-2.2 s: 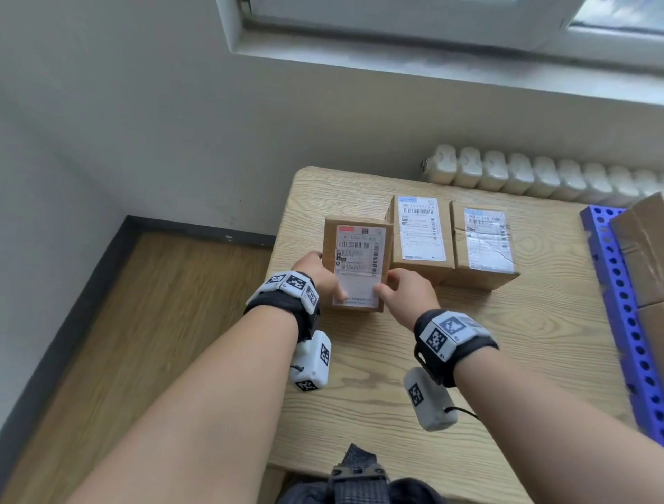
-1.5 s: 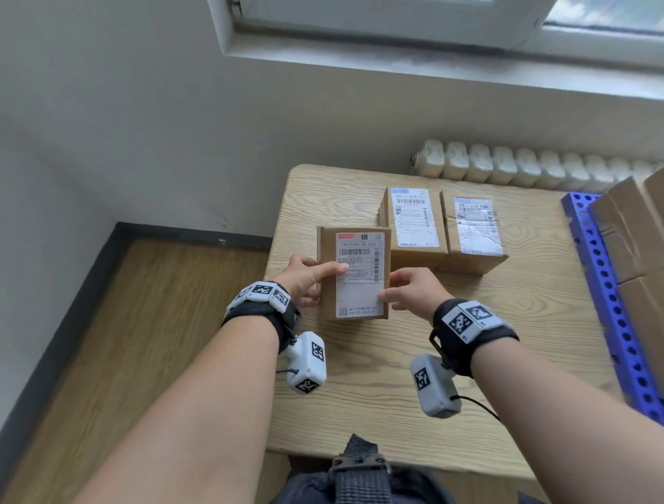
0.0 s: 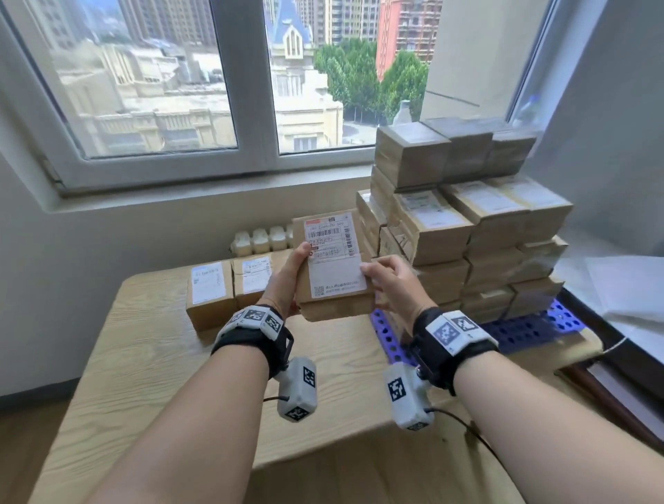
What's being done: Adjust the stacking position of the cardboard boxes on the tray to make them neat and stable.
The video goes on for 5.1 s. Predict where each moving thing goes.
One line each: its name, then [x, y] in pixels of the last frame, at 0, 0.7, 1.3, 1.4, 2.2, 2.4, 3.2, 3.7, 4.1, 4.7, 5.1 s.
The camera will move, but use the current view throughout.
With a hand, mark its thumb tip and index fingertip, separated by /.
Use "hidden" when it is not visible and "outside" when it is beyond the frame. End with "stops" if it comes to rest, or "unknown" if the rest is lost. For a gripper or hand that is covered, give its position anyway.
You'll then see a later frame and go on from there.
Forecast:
cardboard box with red-marked shipping label: [334, 265] [440, 181] [437, 192] stops
left hand: [316, 241]/[324, 260] [439, 145]/[414, 179] [440, 162]/[404, 185] [435, 166]/[401, 186] [421, 174]/[405, 187] [404, 194]/[390, 192] [264, 242]/[261, 231] [200, 246]/[202, 237] [200, 261]/[199, 256] [207, 284]/[197, 279] [207, 295]/[194, 290]
right hand: [362, 265]/[367, 267] [482, 152]/[467, 169] [479, 171]/[464, 184] [479, 168]/[465, 183] [478, 173]/[478, 154] [456, 185]/[450, 167] [303, 237]/[296, 225] [241, 245]/[240, 235] [228, 261]/[230, 253] [236, 278]/[229, 274] [235, 278]/[229, 276]

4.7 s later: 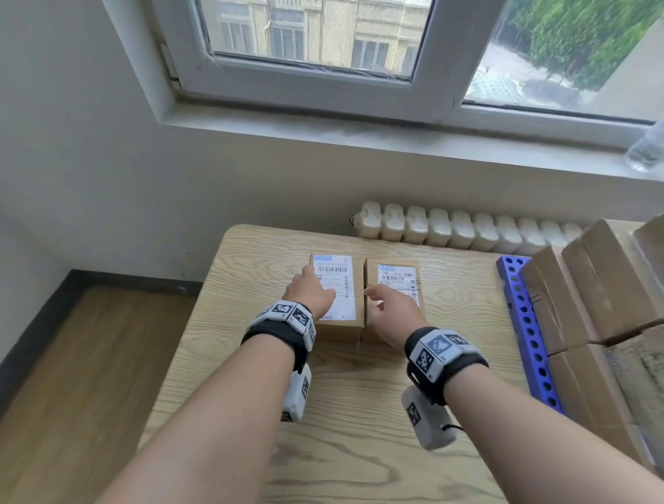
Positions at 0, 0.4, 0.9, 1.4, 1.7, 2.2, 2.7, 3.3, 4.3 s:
cardboard box with blue-marked shipping label: [337, 295] [337, 295] [335, 299] [332, 316] [328, 328] [318, 350] [350, 389] outside hidden
left hand: [331, 291]/[316, 273] [327, 302]/[309, 284] [328, 315]/[310, 299] [324, 338]/[305, 308] [316, 353]/[307, 319] [322, 353]/[292, 325] [350, 371]/[332, 359] [518, 480]/[459, 447] unknown
right hand: [377, 306]/[365, 290] [373, 301]/[362, 289] [373, 305]/[365, 298] [355, 322]/[360, 316] [351, 328]/[357, 314] [348, 346]/[353, 334] [363, 342]/[381, 337] [571, 475]/[557, 445] unknown

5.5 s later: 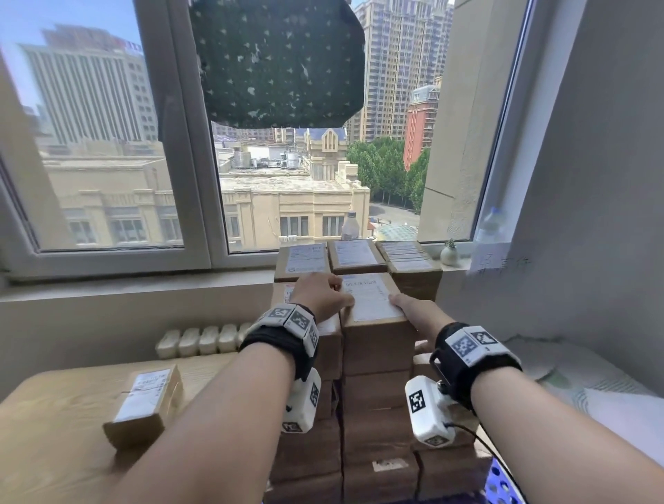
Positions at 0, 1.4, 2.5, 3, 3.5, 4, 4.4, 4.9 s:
cardboard box with wrinkled shipping label: [144, 405] [144, 405] [144, 405] [144, 405] [144, 405] [142, 400] [129, 402] [111, 420]
left hand: [352, 299]/[344, 290] [244, 324]/[252, 315] [24, 411]/[41, 402] [71, 397]/[80, 390] [115, 394]/[114, 386] [121, 406]/[127, 407] [105, 425]/[112, 404] [105, 424]/[100, 411]
right hand: [385, 292]/[394, 311] [286, 326]/[279, 315] [75, 414]/[83, 401] [122, 401]/[134, 388] [158, 397]/[172, 388] [155, 398]/[162, 395] [143, 403]/[153, 397] [122, 410]/[137, 411]

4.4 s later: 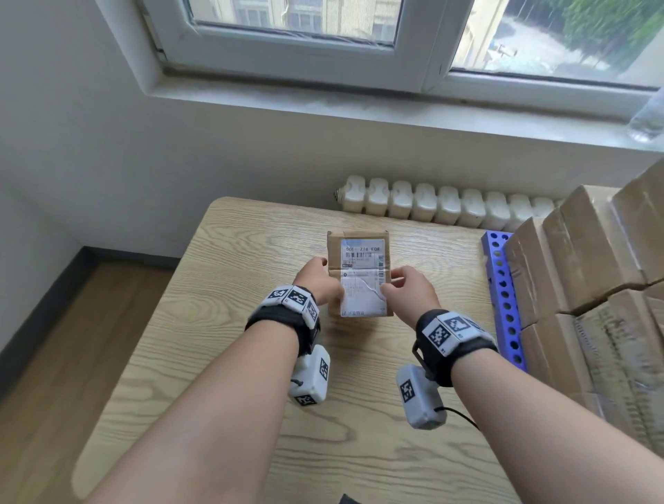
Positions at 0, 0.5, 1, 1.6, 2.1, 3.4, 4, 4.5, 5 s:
cardboard box with wrinkled shipping label: [360, 274] [379, 313] [462, 406] outside outside outside outside outside outside
left hand: [345, 298]/[327, 264] [379, 317]/[344, 285] [456, 408]/[409, 344] outside/[573, 444] outside outside outside outside outside
right hand: [384, 283]/[387, 275] [404, 310]/[415, 312] [498, 408]/[506, 412] outside outside outside outside outside outside

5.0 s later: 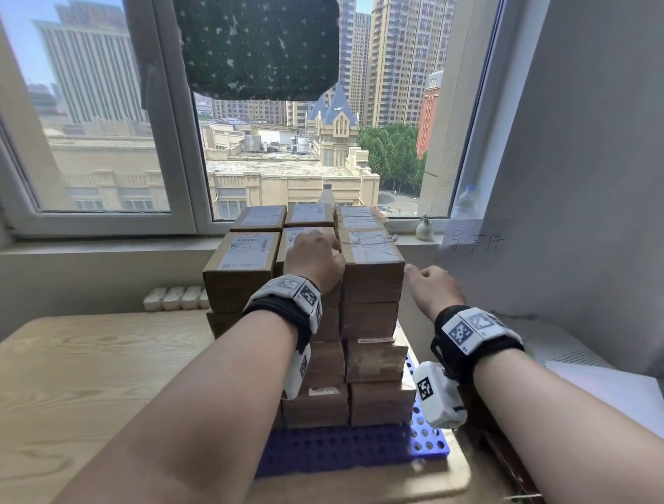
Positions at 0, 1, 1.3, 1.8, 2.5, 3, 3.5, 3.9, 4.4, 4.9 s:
left hand: [339, 248]/[337, 242] [291, 402]/[294, 406] [295, 403]/[299, 406] [272, 381]/[276, 390] [224, 355]/[225, 358] [222, 356]/[221, 363] [222, 352]/[214, 350] [277, 356]/[283, 357] [278, 363]/[283, 366] [277, 368]/[284, 372]
right hand: [410, 265]/[414, 280] [327, 406]/[321, 415] [326, 405]/[320, 412] [307, 383]/[297, 391] [275, 359]/[281, 347] [273, 362]/[280, 352] [303, 360]/[290, 361] [342, 355]/[333, 352] [345, 355]/[336, 350] [348, 358]/[338, 354]

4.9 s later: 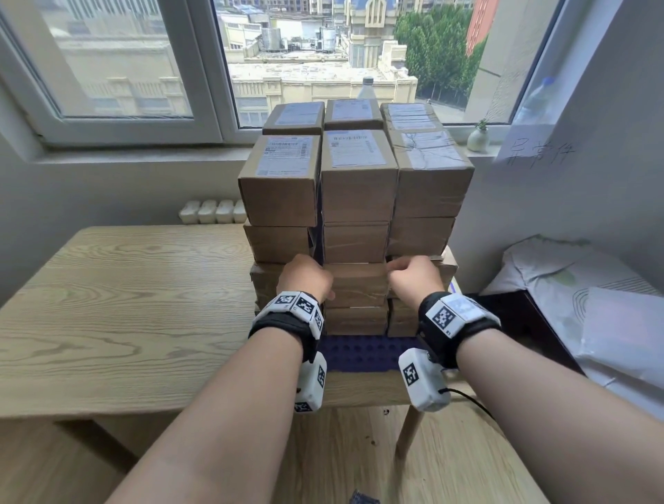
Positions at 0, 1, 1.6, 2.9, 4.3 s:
left hand: [320, 279]/[327, 284] [394, 272]/[398, 276] [393, 271]/[401, 284] [271, 243]/[272, 250] [279, 229]/[269, 217]
right hand: [395, 273]/[383, 269] [450, 275]/[437, 259] [456, 274]/[442, 263] [442, 258]/[458, 243] [431, 222]/[441, 220]

